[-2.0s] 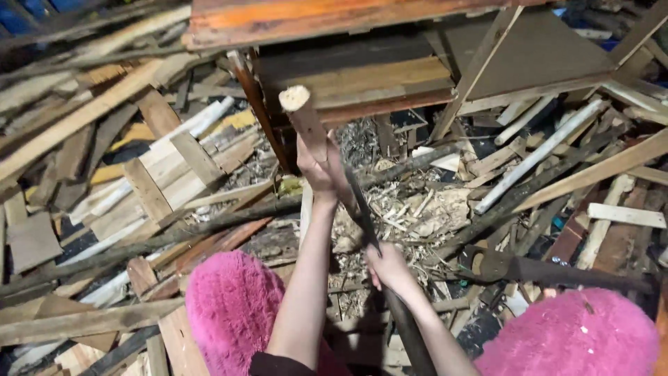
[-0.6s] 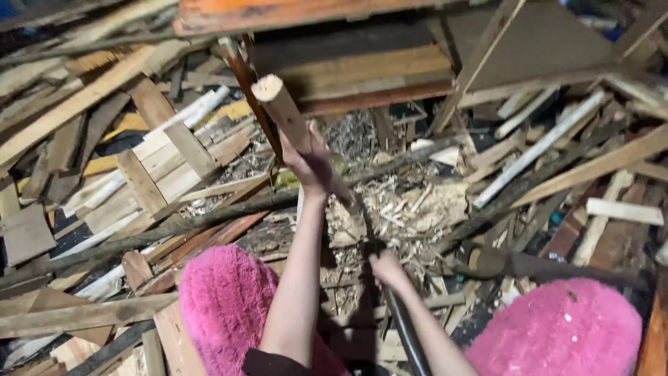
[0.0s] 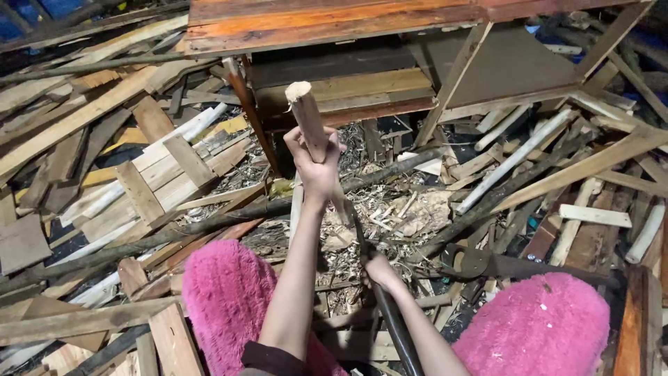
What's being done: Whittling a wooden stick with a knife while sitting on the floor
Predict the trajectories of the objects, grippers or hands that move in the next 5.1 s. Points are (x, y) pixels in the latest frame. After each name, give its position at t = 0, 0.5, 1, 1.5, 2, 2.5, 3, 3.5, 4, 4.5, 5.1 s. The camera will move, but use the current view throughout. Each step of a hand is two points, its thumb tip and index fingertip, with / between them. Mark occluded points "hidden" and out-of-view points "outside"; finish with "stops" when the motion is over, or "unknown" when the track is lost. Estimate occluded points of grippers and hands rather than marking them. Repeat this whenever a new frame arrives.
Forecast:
peeled wooden stick: (319, 153) (314, 144) (313, 145) (312, 151) (317, 156) (321, 155) (321, 151) (301, 150) (299, 151) (297, 150) (291, 150)
long-handled hooked knife: (374, 274) (374, 255) (372, 255) (370, 253) (369, 256) (370, 255) (371, 253) (365, 246) (365, 250) stops
left hand: (337, 136)/(312, 126) (333, 126)/(304, 121) (334, 134)/(316, 131) (328, 136)/(306, 134) (334, 134)/(312, 134) (340, 131)/(321, 130) (337, 121)/(315, 126) (313, 127)/(294, 129) (305, 129)/(296, 137) (301, 126)/(282, 131) (297, 122)/(273, 128)
right hand: (364, 259)/(363, 262) (366, 237)/(361, 248) (363, 239)/(360, 254) (361, 242)/(360, 253) (360, 240)/(362, 250) (363, 241)/(362, 249) (360, 237)/(356, 247) (360, 232)/(357, 236) (357, 241)/(355, 237) (356, 238)/(353, 239) (354, 240)/(354, 246)

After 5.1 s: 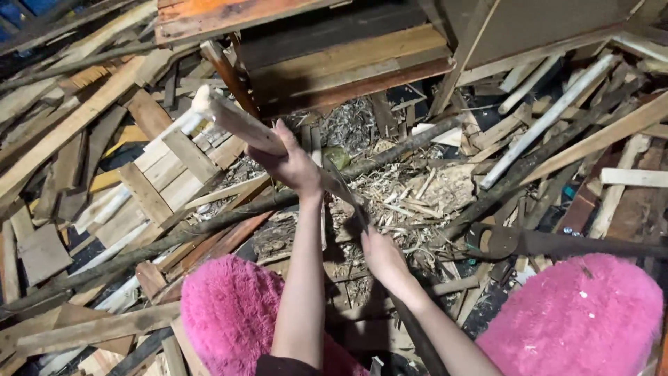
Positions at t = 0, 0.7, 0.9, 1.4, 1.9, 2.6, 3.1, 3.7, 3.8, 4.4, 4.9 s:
peeled wooden stick: (281, 149) (288, 154) (290, 153) (289, 154) (276, 153) (286, 154) (285, 154) (280, 152) (283, 149) (287, 149) (261, 169)
long-handled hooked knife: (374, 247) (381, 255) (374, 256) (373, 258) (370, 261) (382, 266) (371, 263) (375, 253) (384, 262) (385, 260) (390, 268)
left hand: (284, 118)/(259, 126) (289, 129)/(283, 133) (288, 131)/(284, 130) (292, 127)/(289, 136) (280, 129)/(270, 128) (293, 128)/(274, 121) (286, 129)/(273, 126) (285, 125)/(272, 128) (289, 124)/(279, 121) (292, 124)/(284, 130) (192, 174)/(211, 148)
right hand: (358, 237)/(359, 242) (368, 240)/(363, 252) (362, 246)/(360, 257) (362, 245)/(360, 258) (357, 246)/(356, 257) (367, 249)/(369, 259) (357, 240)/(357, 257) (360, 244)/(365, 246) (373, 250)/(377, 258) (375, 247)/(378, 254) (443, 195)/(417, 196)

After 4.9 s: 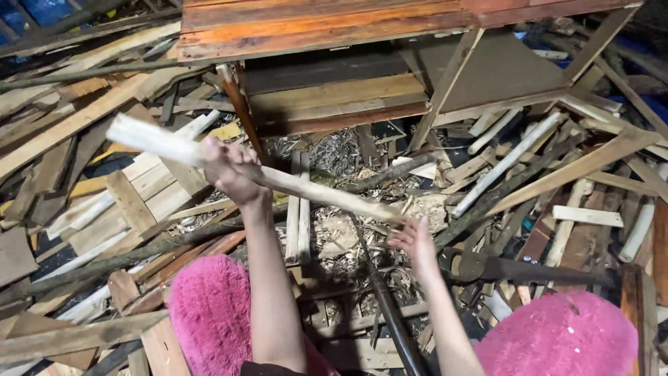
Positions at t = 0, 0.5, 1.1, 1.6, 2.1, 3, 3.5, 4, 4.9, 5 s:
peeled wooden stick: (266, 178) (294, 180) (288, 175) (253, 154) (303, 158) (305, 165) (296, 165) (300, 161) (293, 166) (298, 161)
left hand: (202, 177)/(221, 155) (187, 159)/(220, 156) (207, 166)/(240, 148) (230, 141)/(235, 134) (317, 142)/(298, 134) (312, 139)/(313, 146) (302, 147)/(306, 153) (309, 140)/(307, 151) (292, 153)/(297, 161) (307, 141)/(308, 149)
right hand: (427, 212)/(402, 214) (461, 220)/(463, 208) (398, 236)/(430, 217) (365, 266)/(370, 258) (372, 277)/(372, 262) (362, 274)/(361, 250) (358, 276)/(362, 249) (360, 280)/(364, 255) (363, 282)/(368, 272) (356, 279)/(363, 273)

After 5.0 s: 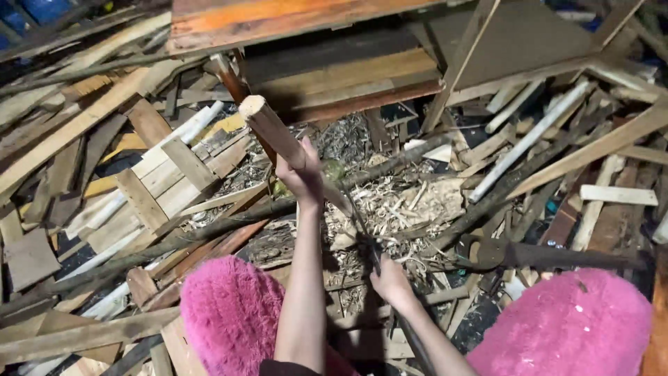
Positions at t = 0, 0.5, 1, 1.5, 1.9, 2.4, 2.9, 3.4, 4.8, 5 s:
peeled wooden stick: (300, 161) (293, 165) (297, 159) (303, 157) (302, 156) (296, 158) (305, 153) (302, 152) (309, 152) (312, 154)
long-handled hooked knife: (382, 274) (383, 268) (379, 275) (380, 272) (374, 262) (381, 269) (383, 274) (382, 279) (381, 275) (385, 281)
left hand: (308, 140)/(310, 149) (301, 144)/(301, 146) (307, 133)/(310, 145) (317, 138)/(313, 139) (316, 137)/(315, 141) (309, 138)/(302, 136) (321, 136)/(311, 130) (314, 137)/(301, 130) (320, 134)/(310, 132) (325, 135)/(317, 134)
right hand: (369, 275)/(376, 269) (366, 265)/(372, 247) (368, 272)/(369, 272) (367, 269)/(371, 262) (359, 254)/(366, 236) (372, 269)/(373, 269) (371, 273)/(376, 270) (370, 274)/(375, 271) (369, 272)/(376, 266) (373, 281)/(379, 275)

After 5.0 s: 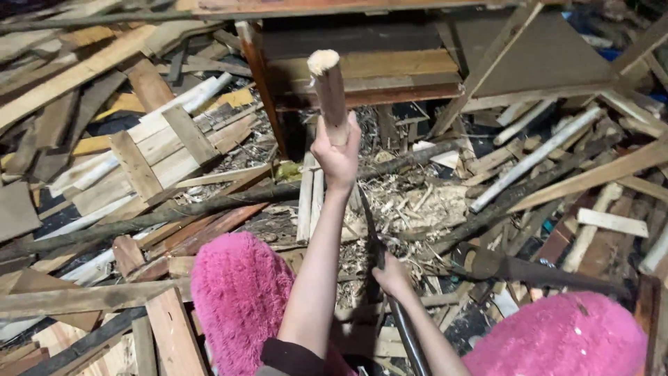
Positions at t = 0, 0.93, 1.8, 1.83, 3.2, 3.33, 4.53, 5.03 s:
peeled wooden stick: (337, 134) (334, 132) (317, 128) (316, 131) (327, 140) (335, 149) (330, 144) (327, 143)
long-handled hooked knife: (384, 272) (384, 272) (389, 251) (391, 253) (385, 267) (388, 273) (393, 265) (390, 265)
left hand: (354, 115)/(345, 113) (350, 117)/(334, 104) (331, 115)/(330, 120) (330, 115)/(328, 120) (338, 122)/(335, 118) (352, 132)/(345, 135) (343, 129)/(342, 142) (344, 131)/(344, 143)
right hand: (371, 270)/(376, 264) (376, 264)/(381, 259) (375, 247)/(381, 242) (376, 244)/(383, 238) (373, 263)/(383, 262) (378, 269)/(382, 271) (379, 260)/(385, 257) (376, 260)/(381, 259)

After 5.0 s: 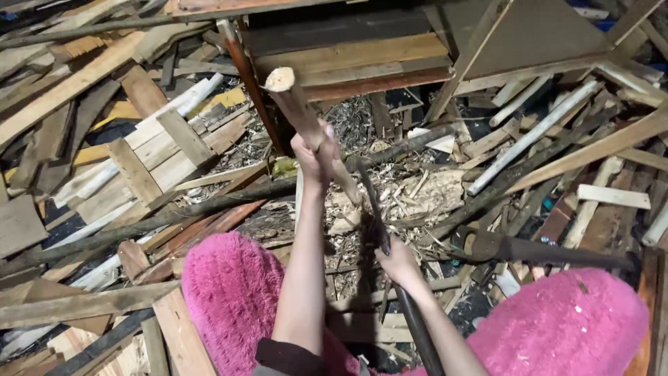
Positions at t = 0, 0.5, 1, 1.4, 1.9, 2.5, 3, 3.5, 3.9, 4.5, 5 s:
peeled wooden stick: (316, 141) (316, 142) (313, 139) (341, 117) (331, 121) (339, 118) (315, 139) (312, 140) (302, 146) (313, 135) (320, 137)
left hand: (332, 128)/(333, 140) (330, 124)/(336, 145) (329, 123)/(331, 135) (339, 121)/(345, 102) (351, 105)/(331, 99) (365, 106)/(357, 110) (335, 117)/(324, 117) (326, 115)/(319, 111) (320, 125)/(319, 132) (328, 121)/(328, 133) (337, 118)/(325, 115)
right hand: (375, 254)/(380, 253) (374, 256)/(383, 253) (376, 257)/(386, 249) (380, 257)/(387, 253) (379, 257)/(389, 253) (381, 263)/(390, 247) (384, 248)/(382, 248) (384, 249)/(382, 248) (369, 237)/(370, 235) (385, 255)/(385, 240) (392, 264)/(391, 250)

